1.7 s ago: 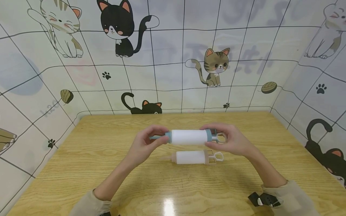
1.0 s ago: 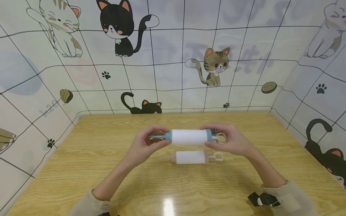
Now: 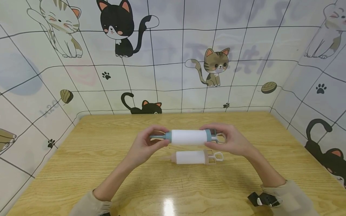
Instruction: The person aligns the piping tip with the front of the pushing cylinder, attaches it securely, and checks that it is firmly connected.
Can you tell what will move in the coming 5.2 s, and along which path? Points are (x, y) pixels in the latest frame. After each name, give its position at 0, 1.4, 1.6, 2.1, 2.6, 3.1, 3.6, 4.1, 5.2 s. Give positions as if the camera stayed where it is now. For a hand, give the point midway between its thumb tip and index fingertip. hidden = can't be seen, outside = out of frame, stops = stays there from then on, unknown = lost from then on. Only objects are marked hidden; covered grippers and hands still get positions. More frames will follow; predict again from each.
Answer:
right hand: (206, 138) (206, 137) (206, 137) (206, 138) (206, 139) (206, 139) (206, 141) (207, 140) (210, 131)

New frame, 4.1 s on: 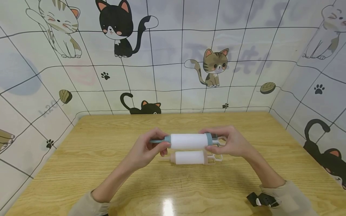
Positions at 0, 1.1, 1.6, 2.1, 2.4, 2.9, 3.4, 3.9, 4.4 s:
white piping syringe with blue ends: (189, 141) (189, 134) (186, 130) (186, 130) (186, 130) (186, 133) (187, 136) stops
blue piping tip: (162, 141) (163, 139) (161, 133) (163, 132) (165, 132) (166, 134) (169, 136) (171, 138) (172, 138)
left hand: (171, 144) (171, 140) (169, 134) (171, 132) (172, 132) (173, 135) (175, 136) stops
right hand: (206, 141) (209, 131) (208, 131) (208, 130) (207, 131) (206, 134) (207, 137) stops

